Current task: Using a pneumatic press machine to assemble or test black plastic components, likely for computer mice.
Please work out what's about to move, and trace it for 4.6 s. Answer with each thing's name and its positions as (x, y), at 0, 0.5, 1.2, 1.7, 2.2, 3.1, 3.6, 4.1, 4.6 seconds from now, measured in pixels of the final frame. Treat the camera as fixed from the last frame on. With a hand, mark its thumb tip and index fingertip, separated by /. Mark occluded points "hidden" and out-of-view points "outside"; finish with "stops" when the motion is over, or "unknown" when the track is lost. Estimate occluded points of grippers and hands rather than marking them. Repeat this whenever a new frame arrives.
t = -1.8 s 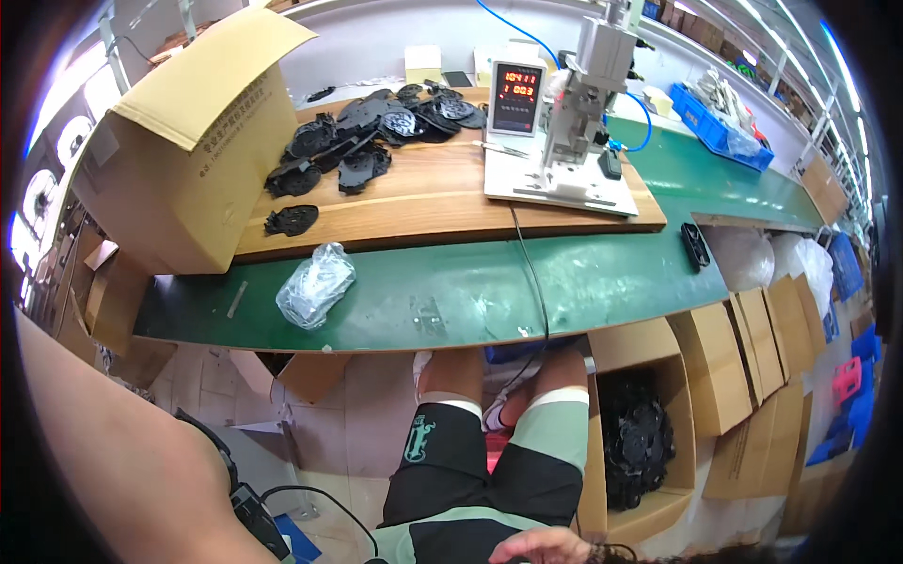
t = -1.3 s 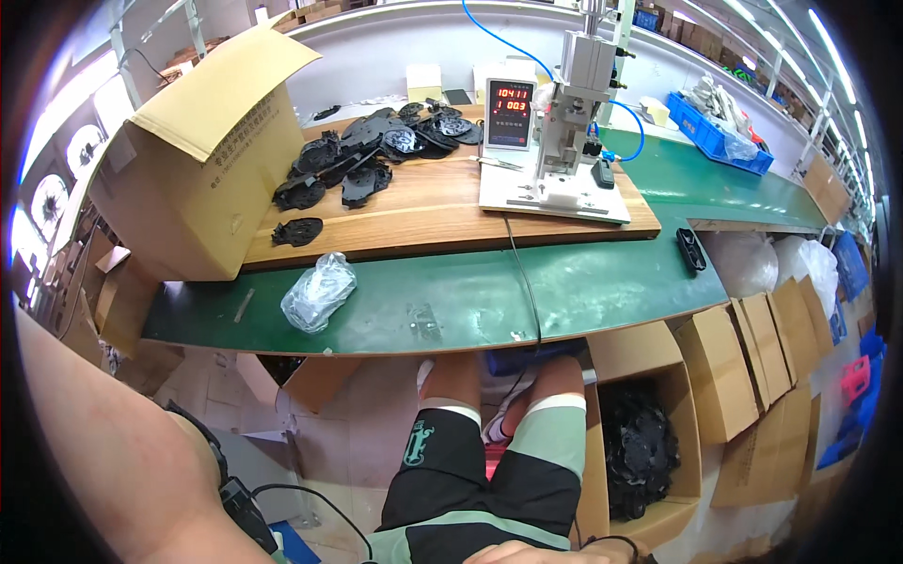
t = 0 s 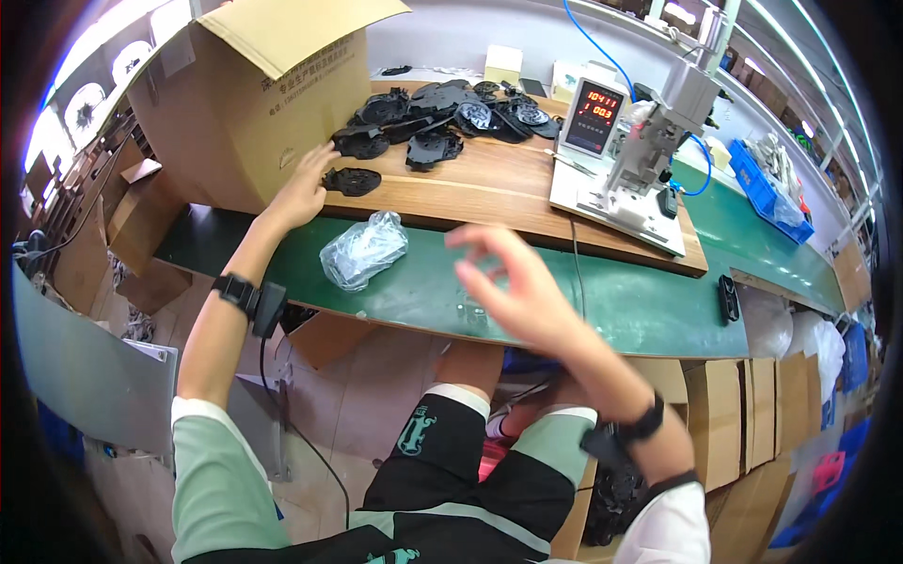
black plastic mouse base: (433, 147) (436, 144) (642, 234) (649, 210) (645, 214) (640, 211) stops
black plastic mouse base: (351, 180) (338, 173) (551, 181) (532, 181) (530, 185) (532, 185) (538, 181) stops
left hand: (312, 183)/(331, 148) (321, 207)/(327, 193) (531, 191)/(542, 174) (520, 203)/(530, 188) (516, 200)/(526, 186) (512, 186)/(520, 168) stops
right hand: (461, 273)/(454, 244) (440, 170)/(428, 154) (643, 242)/(649, 234) (656, 232)/(650, 209) (655, 238)/(646, 215) (651, 230)/(641, 215) stops

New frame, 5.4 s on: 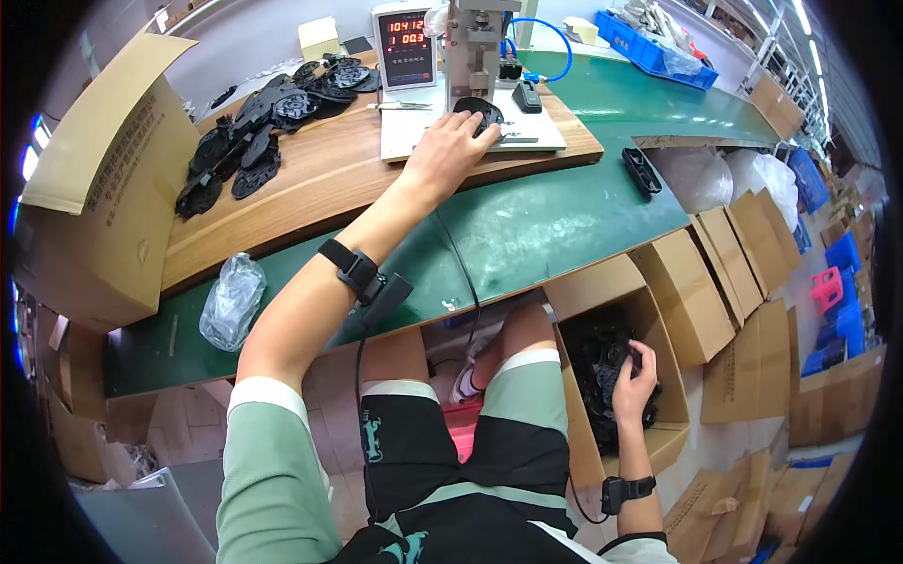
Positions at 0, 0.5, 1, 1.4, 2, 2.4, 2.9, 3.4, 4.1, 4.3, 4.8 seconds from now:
black plastic mouse base: (478, 116) (471, 119) (474, 127) (477, 121) (477, 122) (474, 121) (550, 163) (614, 385) hidden hidden hidden
black plastic mouse base: (257, 175) (257, 175) (257, 175) (310, 171) (344, 180) (319, 166) (331, 150) (472, 124) (478, 122) (483, 130) (447, 123)
black plastic mouse base: hidden hidden (254, 153) (254, 153) (254, 153) (254, 153) (254, 153) (254, 153) (254, 153) (254, 153) (235, 160)
left hand: (472, 142)/(492, 124) (465, 139)/(489, 116) (448, 142)/(451, 86) (339, 170)/(310, 151) (366, 201)/(365, 169) (334, 160)/(329, 146) (334, 158)/(335, 130) (461, 146)/(488, 127) (463, 144)/(489, 116) (468, 147)/(481, 107) (271, 169)/(246, 155)
right hand: (631, 358)/(632, 345) (587, 314)/(592, 281) (481, 147)/(472, 125) (486, 146)/(479, 126) (489, 145)/(479, 126) (489, 144)/(478, 126) (558, 183)/(549, 158) (607, 401)/(610, 388) (567, 273)/(572, 238) (495, 150)/(485, 117) (476, 143)/(465, 125)

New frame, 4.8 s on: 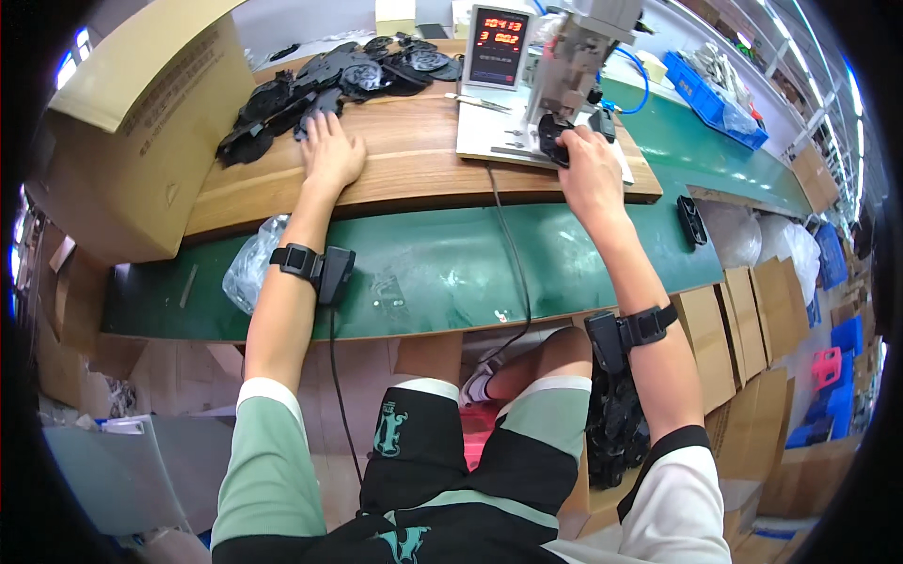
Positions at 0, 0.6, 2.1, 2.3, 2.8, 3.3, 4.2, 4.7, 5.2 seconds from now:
black plastic mouse base: (555, 140) (570, 146) (643, 441) (644, 442) (633, 421) hidden hidden hidden hidden
black plastic mouse base: (320, 113) (402, 133) (586, 145) (585, 147) (594, 147) (585, 142) (573, 146) (574, 146) (587, 138)
black plastic mouse base: hidden hidden (398, 142) (398, 142) (398, 142) (398, 142) (445, 151) (434, 123) (457, 113)
left hand: (352, 133)/(329, 112) (409, 145)/(387, 107) (558, 164)/(586, 151) (566, 169)/(582, 158) (566, 170)/(593, 153) (561, 168)/(575, 134) (461, 171)/(450, 149) (446, 126)/(435, 122) (444, 138)/(461, 112)
right hand: (568, 165)/(563, 145) (585, 171)/(579, 151) (640, 447)/(646, 434) (639, 449)/(647, 436) (631, 428)/(646, 412) (585, 173)/(586, 138) (586, 170)/(582, 155) (589, 168)/(582, 152) (604, 154)/(594, 136)

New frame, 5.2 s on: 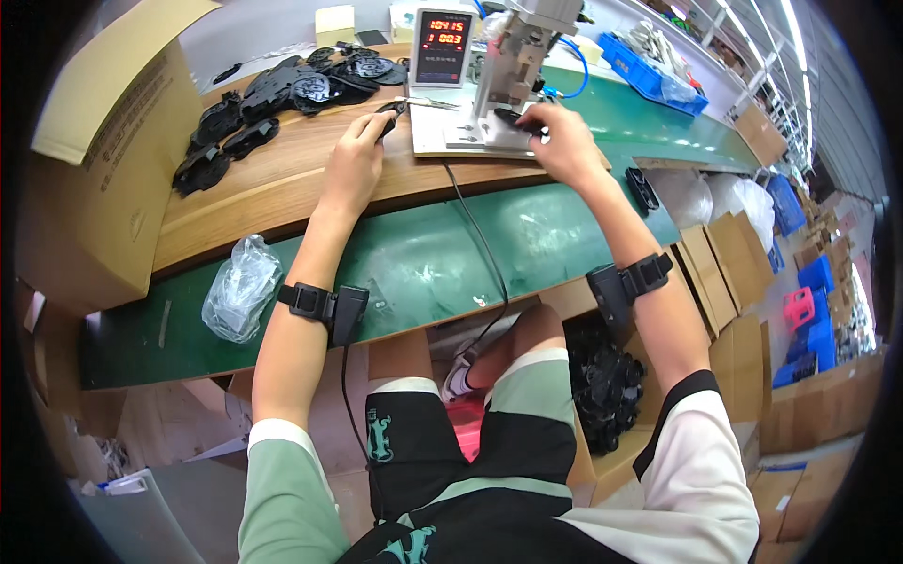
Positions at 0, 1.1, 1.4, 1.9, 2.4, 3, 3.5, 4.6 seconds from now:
black plastic mouse base: (519, 123) (602, 385) hidden hidden hidden hidden hidden hidden
black plastic mouse base: (389, 117) (516, 129) (517, 130) (504, 131) (506, 129) (510, 130) (516, 133) (560, 328)
left hand: (377, 143)/(391, 115) (498, 149)/(513, 134) (486, 146)/(523, 115) (394, 141)/(401, 90) (382, 159)/(381, 148) (394, 176)/(375, 146) (393, 176)/(374, 150) (397, 180)/(383, 146)
right hand: (535, 135)/(524, 120) (607, 392)/(613, 376) (577, 268)/(587, 233) (513, 151)/(504, 139) (521, 170)/(511, 143) (520, 173)/(513, 146) (522, 161)/(512, 150) (550, 337)/(562, 313)

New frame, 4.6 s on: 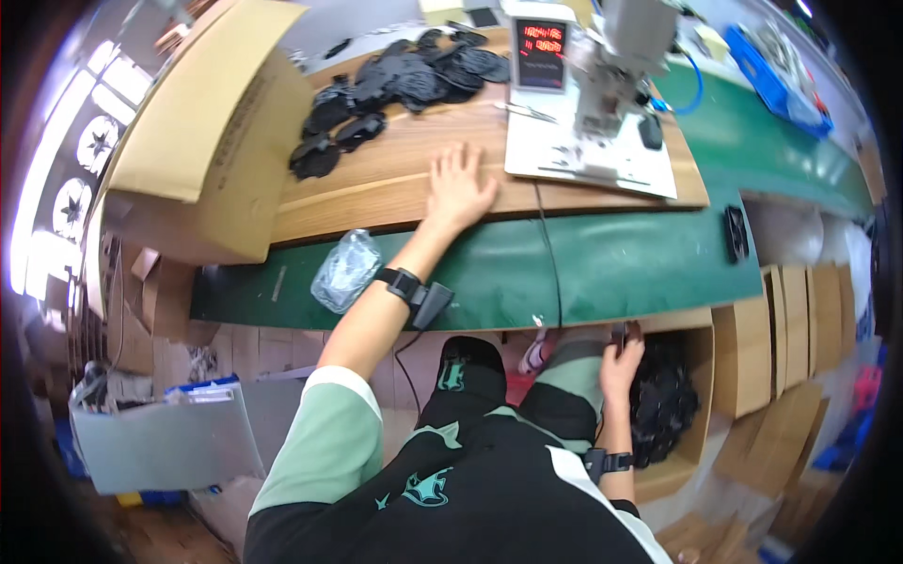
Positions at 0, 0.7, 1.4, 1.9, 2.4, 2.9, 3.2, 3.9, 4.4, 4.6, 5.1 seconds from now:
black plastic mouse base: hidden (466, 38) (466, 38) (466, 38) (466, 38) (466, 38) (466, 38) (473, 70) (536, 339) (553, 329) (619, 232)
pile of black plastic parts: (395, 87) (398, 87) (408, 102) (424, 102) (417, 110) (412, 113) (386, 119) (377, 137) stops
left hand: (488, 179)/(476, 145) (345, 90)/(326, 74) (374, 117)/(361, 106) (428, 50)/(410, 36) (429, 72)/(415, 55) (486, 46)/(473, 28) (497, 66)/(483, 49) (463, 74)/(467, 60) (489, 327)/(507, 315) (518, 320)/(527, 305) (438, 178)/(430, 147)
right hand: (612, 342)/(631, 322) (555, 338)/(565, 321) (544, 339)/(556, 322) (542, 338)/(554, 320) (542, 336)/(555, 319) (544, 338)/(557, 320) (543, 340)/(556, 323) (547, 326)/(561, 308) (557, 362)/(586, 324) (544, 333)/(542, 307) (617, 244)/(620, 228)

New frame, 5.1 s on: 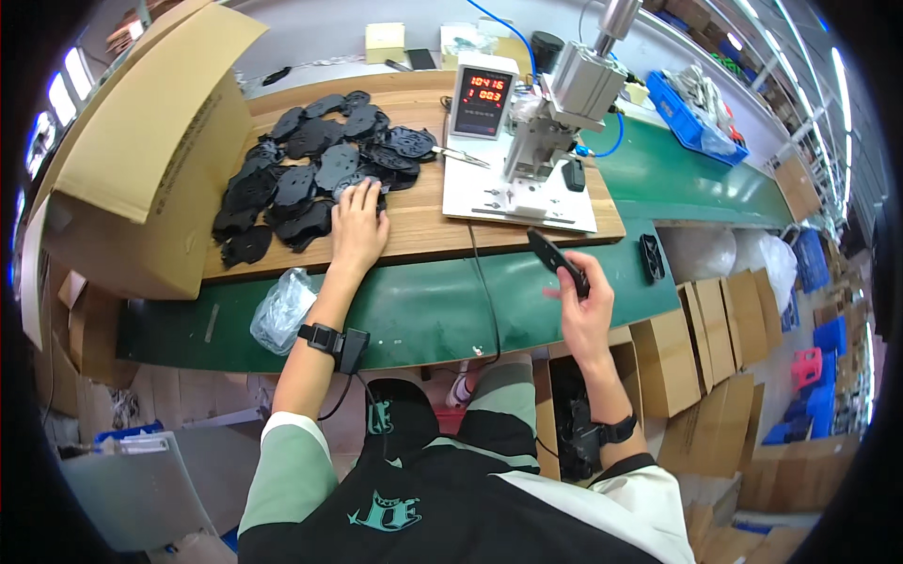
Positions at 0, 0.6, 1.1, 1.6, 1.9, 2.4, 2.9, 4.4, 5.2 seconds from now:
black plastic mouse base: (559, 262) (548, 205) (545, 203) (540, 202) (544, 202) (537, 199) hidden (532, 198) (530, 199)
black plastic mouse base: (358, 193) (364, 204) (414, 219) (415, 228) (416, 224) (417, 230) (416, 224) (408, 214) (395, 213)
left hand: (380, 214)/(375, 183) (380, 210)/(371, 192) (432, 255)/(426, 225) (430, 264)/(432, 235) (428, 259)/(435, 233) (420, 255)/(430, 229) (415, 237)/(422, 213) (398, 225)/(406, 202) (389, 226)/(391, 197)
right hand: (558, 273)/(560, 259) (557, 229)/(552, 203) (547, 226)/(546, 201) (537, 225)/(538, 199) (546, 224)/(542, 195) (541, 220)/(536, 194) (543, 197)/(531, 185) (547, 218)/(535, 190) (539, 220)/(530, 194)

